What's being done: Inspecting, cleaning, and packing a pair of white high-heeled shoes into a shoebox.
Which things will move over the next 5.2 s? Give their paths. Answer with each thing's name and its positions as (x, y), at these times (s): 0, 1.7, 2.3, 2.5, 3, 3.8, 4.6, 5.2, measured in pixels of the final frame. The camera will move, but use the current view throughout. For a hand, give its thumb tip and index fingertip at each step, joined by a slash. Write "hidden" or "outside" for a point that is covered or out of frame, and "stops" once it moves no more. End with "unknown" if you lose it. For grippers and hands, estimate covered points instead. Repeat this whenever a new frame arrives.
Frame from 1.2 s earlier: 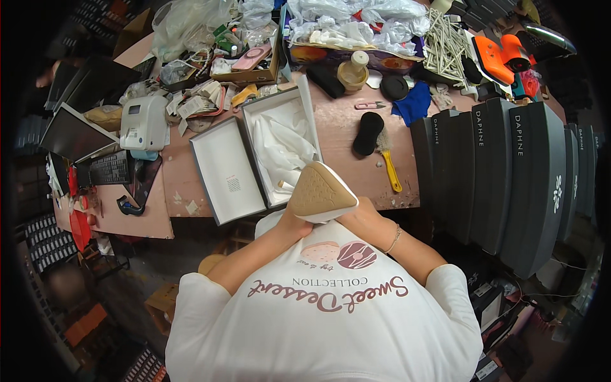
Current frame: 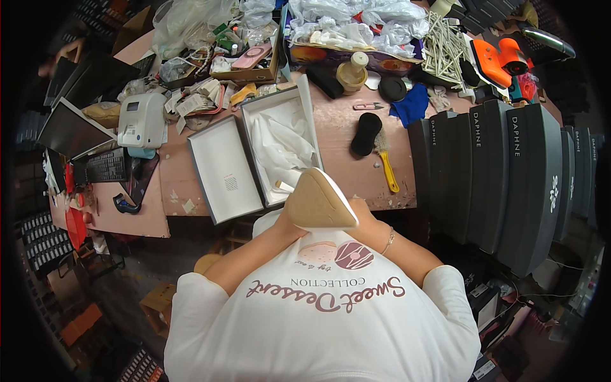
left hand: (321, 210)/(325, 191) (320, 203)/(323, 190) (319, 198)/(325, 191) (312, 192)/(319, 186) (315, 203)/(318, 185) (313, 194)/(321, 185) (306, 188)/(314, 179) (315, 196)/(322, 184)

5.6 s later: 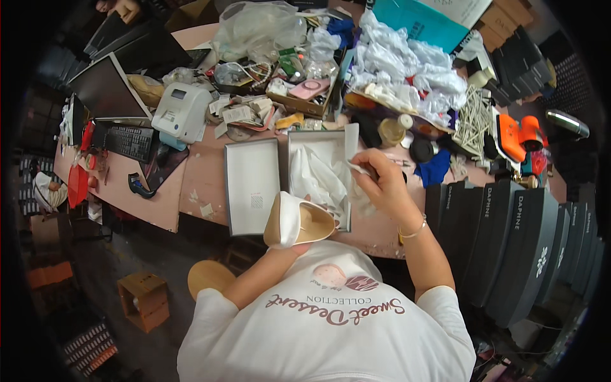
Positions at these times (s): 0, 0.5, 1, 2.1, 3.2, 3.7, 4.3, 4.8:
white high-heeled shoe: (298, 222) (281, 196) (409, 246) (364, 280) (328, 285) hidden hidden hidden
white fabric dust bag: (318, 177) (318, 177) (323, 175) (336, 176) (338, 269) (334, 287) (232, 228) (376, 249)
left hand: (296, 199)/(317, 207) (287, 189)/(307, 188) (326, 201)/(329, 192) (311, 191)/(312, 178) (301, 285)/(320, 291) (285, 319)/(299, 328) (222, 243)/(232, 216) (345, 206)/(367, 189)
right hand: (358, 171)/(356, 160) (303, 191)/(299, 141) (391, 271)/(391, 253) (358, 309)/(352, 291) (334, 290)/(331, 274) (320, 280)/(322, 268) (286, 280)/(281, 265) (384, 262)/(378, 242)

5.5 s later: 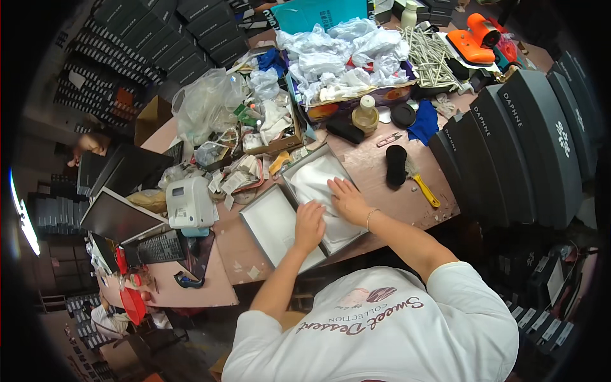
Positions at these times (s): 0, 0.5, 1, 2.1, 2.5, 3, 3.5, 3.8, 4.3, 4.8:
white fabric dust bag: (322, 189) (326, 209) hidden hidden hidden hidden hidden hidden hidden hidden
dark gray shoebox base: (326, 199) (326, 199) (326, 199) (550, 136) (538, 120) (556, 152) (561, 162) (564, 160) (563, 165) (562, 172)
dark gray shoebox lid: (276, 229) (268, 229) (321, 203) (577, 115) (558, 93) (577, 126) (583, 138) (585, 139) (585, 140) (573, 167)
closed dark gray shoebox: hidden hidden hidden (558, 184) (558, 184) (543, 161) (540, 165) (540, 168) (554, 212) (585, 260)
left hand: (319, 220)/(320, 212) (284, 262)/(286, 263) (306, 230)/(306, 224) (571, 154)/(548, 120) (569, 96)/(543, 79) (580, 132)/(562, 115) (582, 139)/(563, 119) (582, 136)/(564, 116) (577, 138)/(558, 119) (574, 129)/(556, 107)
right hand: (333, 206)/(331, 193) (361, 234)/(365, 211) (336, 203)/(349, 192) (473, 259)/(467, 246) (507, 224)/(501, 214) (537, 157)/(528, 166) (536, 169)/(534, 173) (539, 170)/(534, 172) (549, 224)/(549, 221) (569, 298)/(571, 285)

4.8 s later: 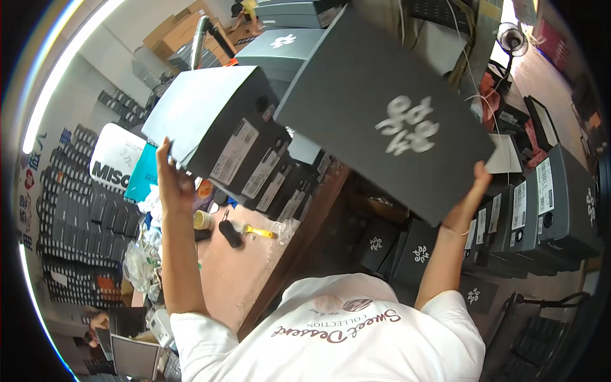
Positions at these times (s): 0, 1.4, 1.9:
closed dark gray shoebox: (390, 119) (184, 111) (184, 111)
left hand: (164, 143)/(173, 137) (235, 190)/(250, 177) (248, 192)/(263, 183)
right hand: (480, 161)/(468, 146) (281, 121)/(267, 126) (328, 165)/(326, 174)

